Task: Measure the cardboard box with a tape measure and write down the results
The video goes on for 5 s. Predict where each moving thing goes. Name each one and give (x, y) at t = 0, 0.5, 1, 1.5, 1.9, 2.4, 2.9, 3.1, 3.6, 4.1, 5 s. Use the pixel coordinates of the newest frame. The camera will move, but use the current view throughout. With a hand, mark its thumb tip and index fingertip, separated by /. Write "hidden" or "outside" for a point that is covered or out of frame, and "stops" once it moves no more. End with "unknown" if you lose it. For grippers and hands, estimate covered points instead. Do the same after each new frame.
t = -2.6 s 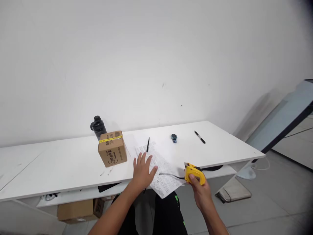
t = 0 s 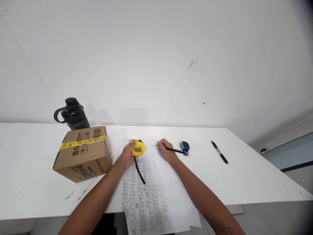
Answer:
yellow tape measure: (138, 148) (140, 150) (139, 148) (139, 150) (139, 150) (140, 153) (140, 153) (141, 152) (142, 156) (144, 156) (123, 223)
slim black pen: (171, 149) (168, 145) (169, 145) (170, 147) (170, 145) (172, 146) (171, 146) (172, 145) (172, 153) (158, 144) (142, 172)
left hand: (135, 140)/(139, 143) (139, 141)/(138, 143) (135, 138)/(133, 141) (136, 139)/(137, 139) (137, 140)/(138, 142) (139, 142)/(140, 141) (140, 143)/(141, 142) (140, 143)/(141, 142) (143, 148)/(144, 145) (149, 155)/(149, 148) (125, 230)/(121, 198)
right hand: (158, 142)/(159, 147) (156, 143)/(159, 150) (157, 143)/(161, 150) (158, 144)/(161, 151) (158, 144)/(162, 151) (158, 144)/(162, 151) (160, 144)/(164, 151) (160, 144)/(163, 151) (159, 143)/(159, 144) (161, 144)/(161, 139) (145, 231)/(134, 178)

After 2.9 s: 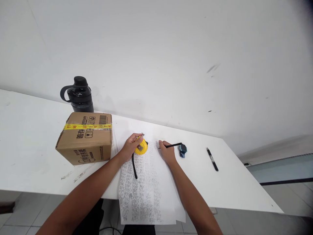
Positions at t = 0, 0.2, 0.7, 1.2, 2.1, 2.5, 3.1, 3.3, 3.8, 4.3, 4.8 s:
yellow tape measure: (141, 146) (142, 146) (142, 150) (145, 150) (127, 211) outside (117, 196) (63, 143) (60, 143) (130, 160) (51, 141)
small cardboard box with yellow tape: (86, 138) (86, 138) (86, 138) (86, 138) (86, 138) (86, 138) (80, 172) (81, 171) (79, 179) (83, 166) (74, 184)
slim black pen: (171, 146) (171, 145) (170, 152) (156, 141) (148, 162) stops
left hand: (143, 137)/(143, 136) (143, 137)/(143, 136) (145, 142)/(145, 139) (150, 150)/(151, 143) (130, 218)/(127, 188) (90, 204)/(88, 156) (57, 179)/(69, 150) (44, 165)/(48, 144) (49, 167)/(51, 140) (58, 155)/(62, 136) (47, 164)/(52, 137)
right hand: (160, 141)/(163, 149) (160, 141)/(162, 149) (160, 140)/(159, 141) (161, 142)/(161, 136) (148, 221)/(138, 170) outside (91, 229)/(117, 183) (46, 156)/(70, 133) (45, 162)/(51, 136) (122, 182)/(125, 158) (38, 158)/(42, 127)

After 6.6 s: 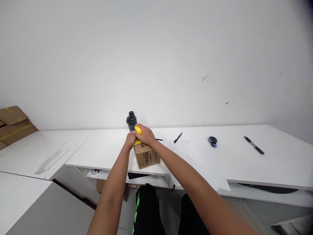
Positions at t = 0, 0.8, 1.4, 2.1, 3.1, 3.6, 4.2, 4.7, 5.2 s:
yellow tape measure: (138, 131) (138, 131) (149, 148) (148, 156) stops
right hand: (135, 132)/(135, 125) (134, 135)/(136, 128) (143, 154)/(144, 144) (142, 160)/(142, 149) (142, 160)/(143, 148) stops

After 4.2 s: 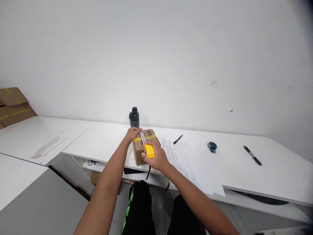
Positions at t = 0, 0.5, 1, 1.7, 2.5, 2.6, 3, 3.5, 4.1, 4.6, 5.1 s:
yellow tape measure: (150, 151) (150, 151) (150, 151) (144, 135) (146, 132) (146, 132) (156, 122) (141, 139) (131, 140) (163, 145) (144, 141)
small cardboard box with yellow tape: (145, 147) (145, 147) (145, 147) (145, 147) (145, 150) (145, 150) (142, 148) (145, 136) stops
left hand: (144, 129)/(140, 132) (144, 129)/(140, 132) (144, 129)/(139, 132) (142, 130)/(140, 132) (138, 126)/(140, 131) (139, 127)/(140, 131) (132, 131)/(134, 135) (118, 148)/(121, 147) (131, 148)/(129, 142) stops
right hand: (143, 154)/(145, 144) (143, 154)/(146, 144) (143, 154)/(146, 144) (139, 138)/(140, 131) (144, 133)/(147, 124) (144, 133)/(148, 124) (154, 124)/(160, 117) (139, 141)/(143, 131) (132, 144)/(127, 137) (165, 150)/(159, 143) (144, 146)/(140, 128)

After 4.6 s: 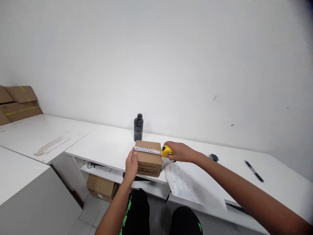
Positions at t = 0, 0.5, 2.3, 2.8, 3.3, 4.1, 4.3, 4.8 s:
yellow tape measure: (167, 151) (149, 145) hidden (182, 149) (181, 151) (179, 148) (178, 148) (180, 152)
slim black pen: (181, 148) (181, 148) (181, 145) (199, 151) (204, 154) stops
right hand: (169, 156)/(164, 149) (149, 150)/(145, 133) (190, 146)/(188, 146) (196, 144)/(197, 146) (193, 145)/(192, 149) (191, 147)/(192, 153) stops

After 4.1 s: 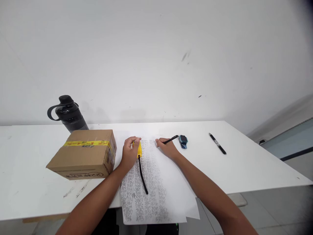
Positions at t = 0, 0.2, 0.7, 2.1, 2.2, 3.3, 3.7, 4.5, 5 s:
yellow tape measure: (138, 149) (138, 150) (140, 157) stops
slim black pen: (168, 140) (169, 141) (169, 140) (170, 138) (169, 138) (170, 138) (171, 138) (175, 138) (174, 138)
left hand: (138, 139)/(140, 140) (137, 137)/(138, 140) (140, 139)/(140, 141) (143, 140)/(142, 144) (143, 140)/(142, 144) (143, 140)/(142, 145) (142, 141)/(142, 141) (145, 142)/(143, 144) (145, 142)/(143, 145)
right hand: (156, 140)/(158, 147) (156, 140)/(158, 147) (157, 140)/(159, 147) (159, 139)/(161, 147) (159, 139)/(161, 147) (160, 138)/(163, 146) (162, 138)/(165, 146) stops

